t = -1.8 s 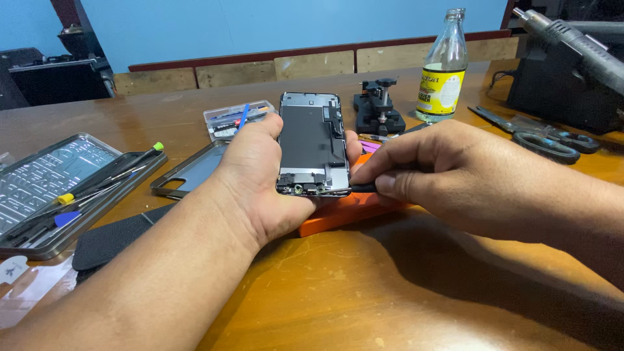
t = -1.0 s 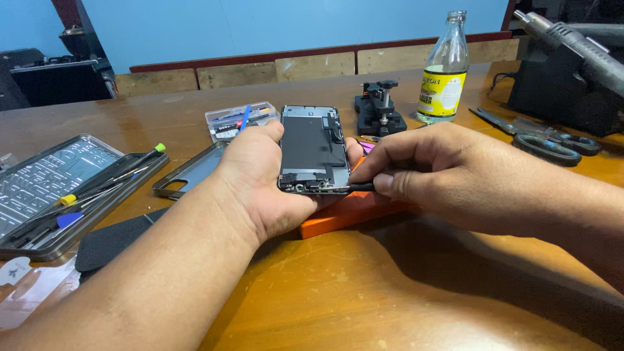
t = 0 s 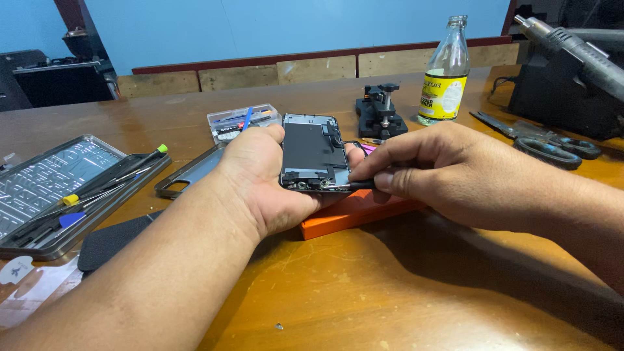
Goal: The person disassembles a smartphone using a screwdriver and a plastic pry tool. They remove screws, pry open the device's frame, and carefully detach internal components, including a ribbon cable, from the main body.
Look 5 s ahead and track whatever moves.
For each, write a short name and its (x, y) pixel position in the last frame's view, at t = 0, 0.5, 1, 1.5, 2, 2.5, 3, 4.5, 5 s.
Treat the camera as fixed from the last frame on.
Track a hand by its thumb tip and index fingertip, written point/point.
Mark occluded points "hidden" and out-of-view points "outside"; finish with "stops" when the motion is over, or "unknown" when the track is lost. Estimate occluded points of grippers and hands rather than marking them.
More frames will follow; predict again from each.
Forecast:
smartphone screen assembly: (313, 152) (314, 150) (312, 152) (309, 150) (313, 154) (316, 155) (314, 151) (325, 171) (330, 177)
black corded soldering iron: (363, 184) (362, 185) (361, 183) (358, 181) (358, 182) (371, 175) (379, 169) (383, 150) (384, 158)
black ribbon cable assembly: (309, 179) (310, 179) (307, 177) (305, 175) (311, 177) (318, 173) (322, 172) (328, 147) (330, 155)
left hand: (284, 126)/(328, 129) (284, 122)/(327, 126) (281, 130)/(328, 131) (277, 125)/(320, 126) (281, 129)/(328, 132) (270, 119)/(334, 140) (275, 109)/(341, 132) (321, 130)/(360, 154) (320, 130)/(360, 162)
right hand: (375, 185)/(352, 181) (375, 188)/(347, 185) (378, 183)/(350, 179) (374, 186)/(351, 181) (371, 178)/(345, 178) (390, 170)/(370, 170) (395, 158)/(377, 166) (402, 140)/(383, 149) (398, 146)/(382, 158)

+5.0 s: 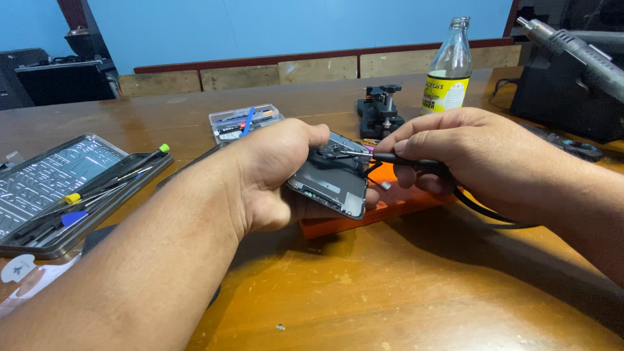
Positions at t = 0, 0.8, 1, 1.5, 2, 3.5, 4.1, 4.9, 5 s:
smartphone screen assembly: (331, 175) (330, 180) (328, 180) (328, 176) (326, 188) stops
black corded soldering iron: (386, 157) (385, 169) (385, 165) (387, 153) (388, 132) (425, 218) (425, 218) hidden hidden
black ribbon cable assembly: (331, 154) (335, 173) (336, 166) (342, 148) (348, 123) (372, 144) (378, 154) stops
left hand: (321, 129)/(362, 161) (333, 137)/(349, 159) (337, 115)/(347, 146) (305, 165)/(298, 152) (340, 94)/(347, 129) (359, 136)/(362, 142) (372, 147)/(369, 156) (366, 136)/(368, 153) (364, 133)/(368, 150)
right hand: (399, 145)/(384, 157) (397, 154)/(383, 163) (391, 151)/(382, 162) (401, 143)/(393, 156) (401, 129)/(384, 128) (404, 157)/(404, 159) (383, 146)/(387, 161) (393, 145)/(387, 158) (397, 143)/(392, 154)

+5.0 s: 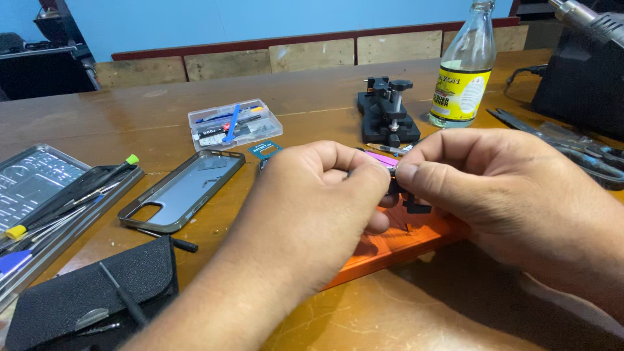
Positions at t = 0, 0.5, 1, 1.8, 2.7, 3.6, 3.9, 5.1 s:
black ribbon cable assembly: (395, 179) (345, 154) (324, 152) (334, 152) (367, 153) (364, 173) (365, 167) (377, 145)
left hand: (380, 165)/(383, 182) (330, 141)/(339, 156) (308, 144)/(316, 151) (318, 144)/(326, 155) (350, 141)/(354, 157) (355, 161)/(353, 177) (346, 157)/(356, 168) (360, 154)/(357, 154)
right hand: (417, 169)/(408, 179) (399, 248)/(383, 218) outside/(333, 337) (436, 149)/(443, 144) (378, 154)/(371, 166) (379, 159)/(373, 175) (385, 153)/(381, 172) (397, 149)/(387, 149)

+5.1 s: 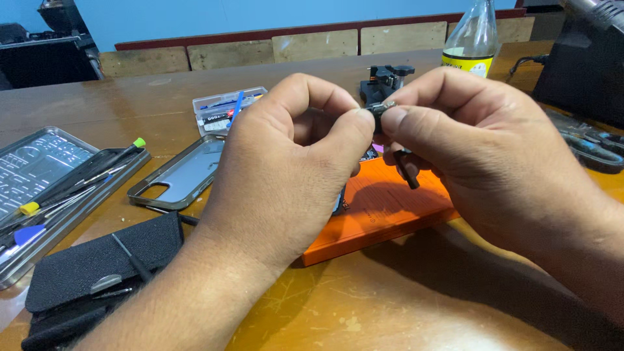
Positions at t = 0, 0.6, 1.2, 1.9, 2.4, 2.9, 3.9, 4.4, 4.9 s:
black ribbon cable assembly: (378, 114) (381, 109) (387, 107) (383, 116) (390, 116) (406, 116) (378, 100) (373, 104) (373, 102)
left hand: (362, 120)/(358, 122) (370, 113)/(359, 118) (371, 112)/(375, 120) (365, 90)/(386, 126) (373, 106)/(377, 100) (376, 99)/(378, 104) (362, 95)/(356, 103) (355, 96)/(361, 105) (358, 99)/(364, 99)
right hand: (398, 118)/(389, 119) (401, 113)/(399, 118) (413, 106)/(392, 110) (411, 98)/(404, 96) (407, 99)/(387, 99) (423, 99)/(374, 97) (400, 105)/(382, 91) (402, 108)/(383, 97) (389, 112)/(384, 102)

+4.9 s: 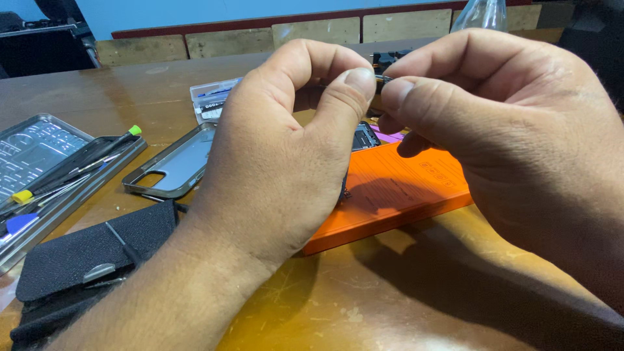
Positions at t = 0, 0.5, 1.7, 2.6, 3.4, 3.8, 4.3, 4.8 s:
black ribbon cable assembly: (380, 83) (382, 91) (391, 92) (389, 86) (383, 88) (384, 89) (381, 92) (383, 85)
left hand: (366, 77)/(371, 79) (362, 85)/(369, 93) (374, 81)/(385, 92) (364, 72)/(377, 81) (356, 64)/(381, 79) (359, 68)/(384, 86) (356, 70)/(383, 84) (364, 65)/(381, 85)
right hand: (397, 94)/(391, 84) (410, 90)/(398, 89) (418, 91)/(397, 86) (427, 77)/(406, 68) (416, 78)/(398, 79) (418, 85)/(400, 86) (407, 86)/(388, 85) (402, 87)/(386, 77)

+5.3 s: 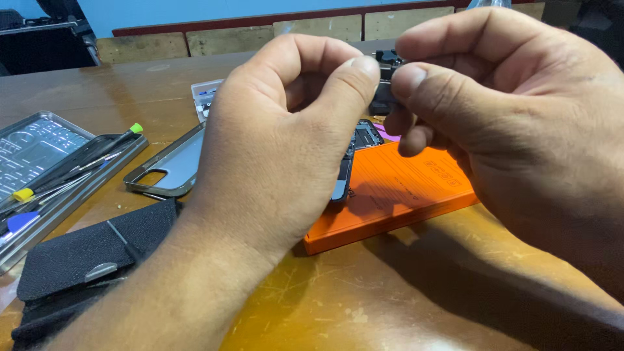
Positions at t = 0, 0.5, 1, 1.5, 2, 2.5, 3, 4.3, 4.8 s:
black ribbon cable assembly: (384, 83) (380, 95) (382, 97) (379, 90) (376, 94) (380, 100) (392, 105) (386, 107) (398, 118)
left hand: (366, 64)/(373, 75) (359, 72)/(372, 64) (364, 72)/(369, 69) (351, 70)/(363, 72) (351, 76)/(368, 78) (357, 73)/(374, 97) (369, 77)/(382, 97) (358, 78)/(380, 103) (382, 92)/(388, 105)
right hand: (413, 75)/(404, 54) (415, 83)/(409, 58) (418, 94)/(409, 72) (421, 91)/(421, 66) (407, 112)/(411, 90) (404, 115)/(404, 101) (421, 85)/(401, 87) (430, 84)/(406, 76) (412, 89)/(398, 88)

